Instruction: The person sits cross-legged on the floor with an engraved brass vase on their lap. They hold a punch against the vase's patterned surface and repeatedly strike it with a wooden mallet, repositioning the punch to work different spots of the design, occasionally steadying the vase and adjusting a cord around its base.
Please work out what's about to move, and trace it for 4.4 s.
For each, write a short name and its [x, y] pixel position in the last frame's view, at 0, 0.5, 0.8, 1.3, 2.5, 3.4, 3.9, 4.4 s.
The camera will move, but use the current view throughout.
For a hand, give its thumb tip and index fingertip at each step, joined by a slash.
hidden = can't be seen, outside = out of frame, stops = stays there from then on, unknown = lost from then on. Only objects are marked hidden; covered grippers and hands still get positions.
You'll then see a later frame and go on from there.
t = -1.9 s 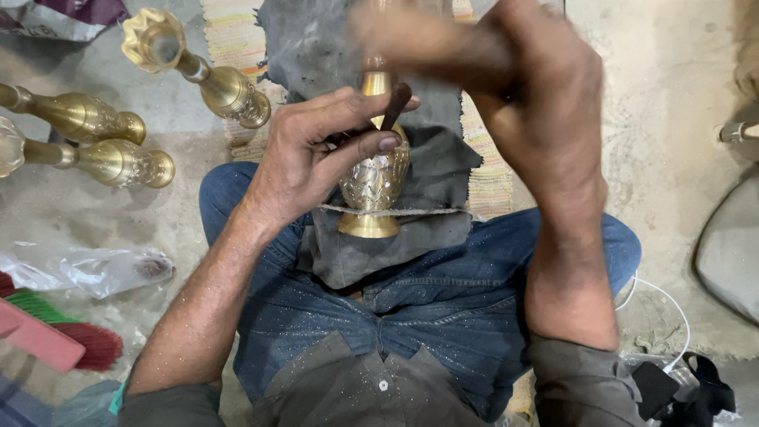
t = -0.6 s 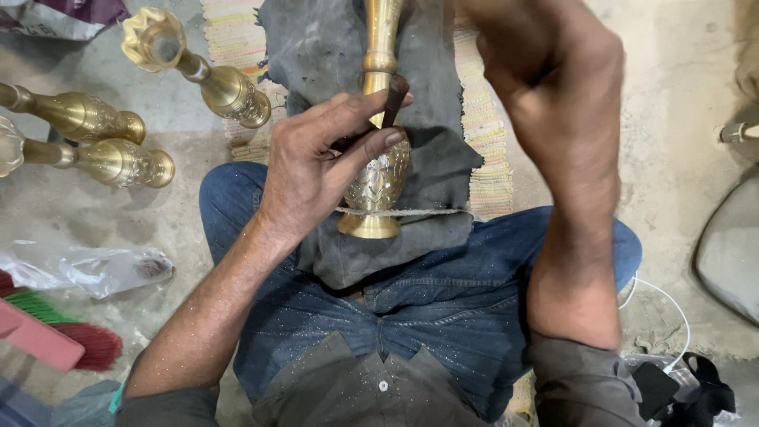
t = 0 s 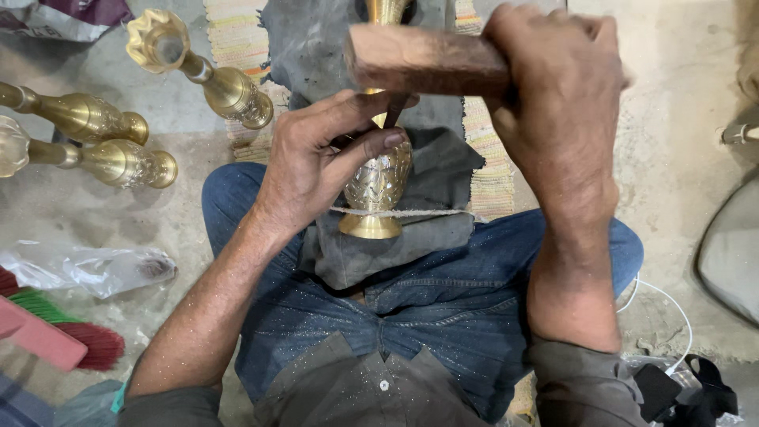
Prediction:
wooden mallet: [463, 64] [463, 45] [515, 35] [460, 49] [457, 54] [470, 37] [460, 46] [471, 47]
right hand: [484, 66]/[501, 51] [474, 68]/[491, 35] [481, 66]/[493, 41] [491, 70]/[498, 40] [486, 68]/[497, 39] [481, 65]/[495, 30] [485, 63]/[494, 36] [494, 64]/[516, 54]

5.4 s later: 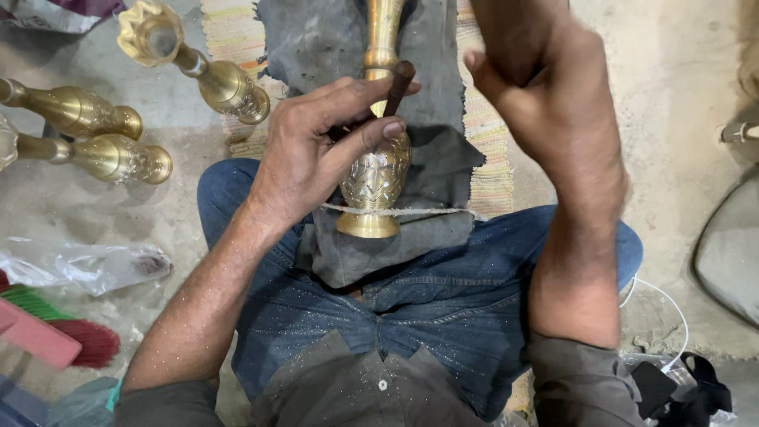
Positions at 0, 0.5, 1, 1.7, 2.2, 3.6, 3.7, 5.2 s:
wooden mallet: [516, 33] [468, 49] [458, 2] [451, 27] [446, 8] [450, 11] [447, 9] [399, 91]
dark metal punch: [395, 97] [389, 101] [341, 69] [353, 109] [75, 108] [165, 81] [160, 66] [349, 205]
engraved brass vase: [377, 159] [377, 159] [375, 125] [377, 97] [97, 92] [117, 34] stops
engraved brass vase: [216, 78] [216, 78] [216, 78] [216, 78] [216, 78] [211, 78] [212, 75] [391, 116]
thin grey cord: [397, 211] [397, 211] [397, 211] [397, 211] [397, 211] [397, 211] [397, 211] [421, 199]
left hand: [398, 131]/[406, 83] [384, 125]/[389, 83] [374, 68]/[347, 77] [393, 92]/[357, 69] [93, 62]/[53, 55] [219, 59]/[168, 11] [217, 28]/[179, 2] [358, 217]/[353, 193]
right hand: [489, 63]/[503, 41] [489, 59]/[507, 47] [429, 51]/[447, 22] [409, 38]/[421, 12] [413, 46]/[430, 38] [415, 49]/[433, 42] [412, 47]/[430, 37] [371, 151]/[419, 92]

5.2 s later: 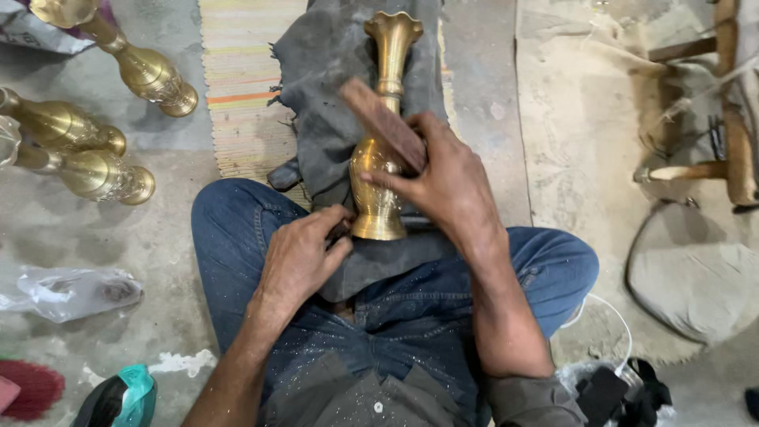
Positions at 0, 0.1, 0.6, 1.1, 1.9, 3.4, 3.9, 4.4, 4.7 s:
wooden mallet: [394, 130] [397, 114] [395, 70] [400, 70] [426, 98] [421, 158] [419, 154] [466, 96] [470, 110]
dark metal punch: [340, 229] [338, 226] [334, 219] [329, 211] [318, 186] [320, 130] [376, 114] [414, 145] [419, 150]
engraved brass vase: [379, 152] [379, 146] [386, 145] [391, 143] [385, 147] [388, 153] [393, 167] [399, 155] [399, 155]
thin grey cord: [413, 221] [415, 220] [399, 256] [404, 214] [400, 220] stops
left hand: [348, 241]/[344, 219] [349, 237]/[341, 220] [380, 292]/[373, 282] [353, 213]/[339, 200] [332, 188]/[328, 170] [338, 154]/[334, 143] [388, 141]/[387, 120] [410, 175]/[416, 143] [416, 178]/[422, 144]
right hand: [369, 178]/[408, 132] [372, 162]/[411, 126] [369, 105]/[402, 100] [369, 109]/[409, 98] [395, 132]/[422, 116] [390, 198]/[418, 158] [394, 194]/[409, 157] [472, 135]/[489, 83] [478, 136]/[490, 102]

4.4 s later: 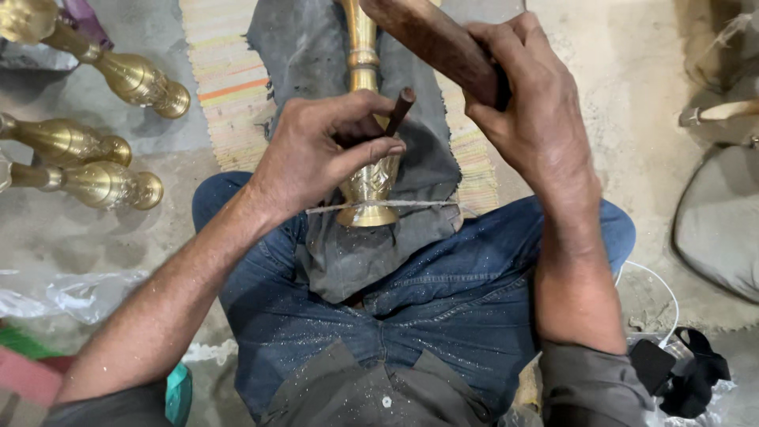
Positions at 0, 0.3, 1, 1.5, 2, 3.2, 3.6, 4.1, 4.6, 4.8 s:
wooden mallet: [451, 53] [458, 69] [473, 98] [471, 106] [558, 73] [533, 90] [488, 93] [560, 76] [519, 100] [548, 84]
dark metal punch: [396, 119] [401, 123] [403, 132] [400, 137] [404, 132] [408, 132] stops
left hand: [395, 153]/[398, 116] [400, 156]/[403, 117] [396, 165]/[402, 127] [396, 166]/[399, 127] [396, 166]/[401, 126] [399, 163]/[404, 122] [400, 162]/[407, 121] stops
right hand: [465, 98]/[474, 34] [472, 98]/[480, 56] [484, 107]/[510, 104] [493, 109]/[507, 85] [492, 95]/[514, 94] [487, 98]/[500, 103] [485, 96]/[506, 98] [490, 100]/[503, 107] [491, 99]/[498, 100] [500, 106]/[508, 93]

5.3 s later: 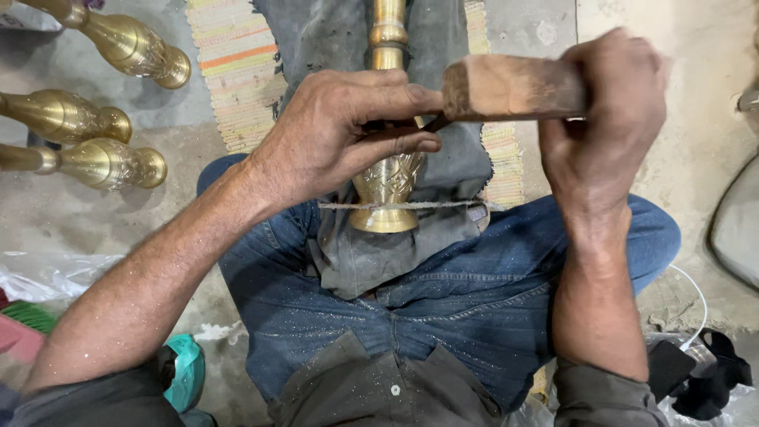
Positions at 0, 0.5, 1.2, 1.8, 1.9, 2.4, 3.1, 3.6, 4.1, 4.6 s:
wooden mallet: [534, 89] [579, 80] [644, 56] [560, 75] [530, 95] [534, 95] [575, 88] [579, 59] [434, 100] [494, 7]
dark metal punch: [435, 123] [446, 118] [446, 118] [447, 117] [437, 122] [438, 123] [447, 119] [437, 86] [317, 7] [440, 86]
engraved brass vase: [387, 128] [387, 128] [387, 128] [387, 128] [387, 128] [387, 128] [387, 128] [387, 128] [384, 116] [406, 118]
left hand: [432, 154]/[451, 103] [428, 153]/[449, 106] [430, 152]/[454, 104] [426, 154]/[450, 107] [427, 152]/[449, 108] [428, 153]/[453, 108] [425, 151]/[454, 110] [409, 112]/[430, 82] [336, 23]/outside [432, 118]/[437, 73]
right hand: [542, 84]/[569, 77] [547, 71]/[560, 74] [546, 86]/[563, 84] [553, 81]/[576, 77] [549, 98]/[571, 77] [554, 82]/[577, 69] [545, 83]/[557, 84] [506, 100]/[524, 105] [413, 162]/[429, 116] [484, 61]/[514, 13]

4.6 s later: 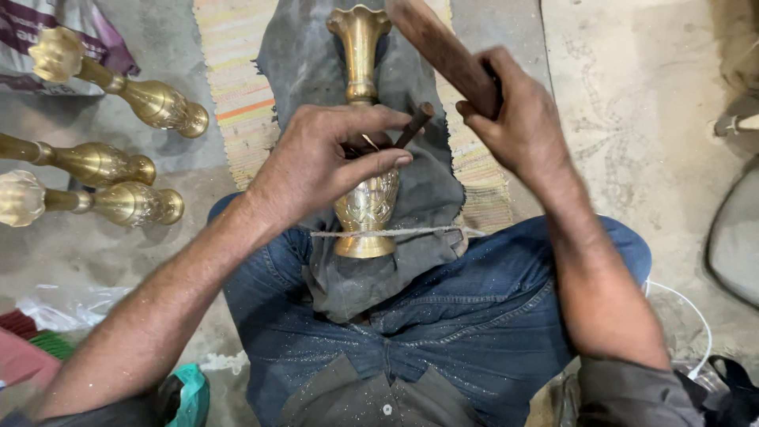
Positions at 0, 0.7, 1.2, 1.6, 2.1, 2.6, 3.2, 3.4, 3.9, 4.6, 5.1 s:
wooden mallet: [457, 65] [458, 88] [463, 99] [503, 64] [464, 98] [462, 95] [510, 71] [508, 62] [473, 70] [464, 55] [463, 52]
dark metal punch: [408, 132] [398, 126] [398, 131] [401, 127] [405, 124] [405, 122] [403, 123] [403, 121] [389, 118] stops
left hand: [403, 158]/[405, 121] [394, 159]/[396, 126] [396, 161]/[398, 125] [396, 160]/[400, 126] [398, 158]/[404, 124] [398, 155]/[402, 124] [397, 156]/[403, 126] [397, 153]/[403, 122] [386, 150]/[387, 121] stops
right hand: [453, 108]/[474, 69] [461, 110]/[473, 84] [466, 100]/[491, 91] [468, 101]/[490, 99] [468, 105]/[492, 100] [469, 110]/[486, 96] [465, 106]/[481, 99] [462, 109]/[480, 95] [459, 98]/[479, 82] [452, 84]/[467, 74] [448, 87]/[468, 74]

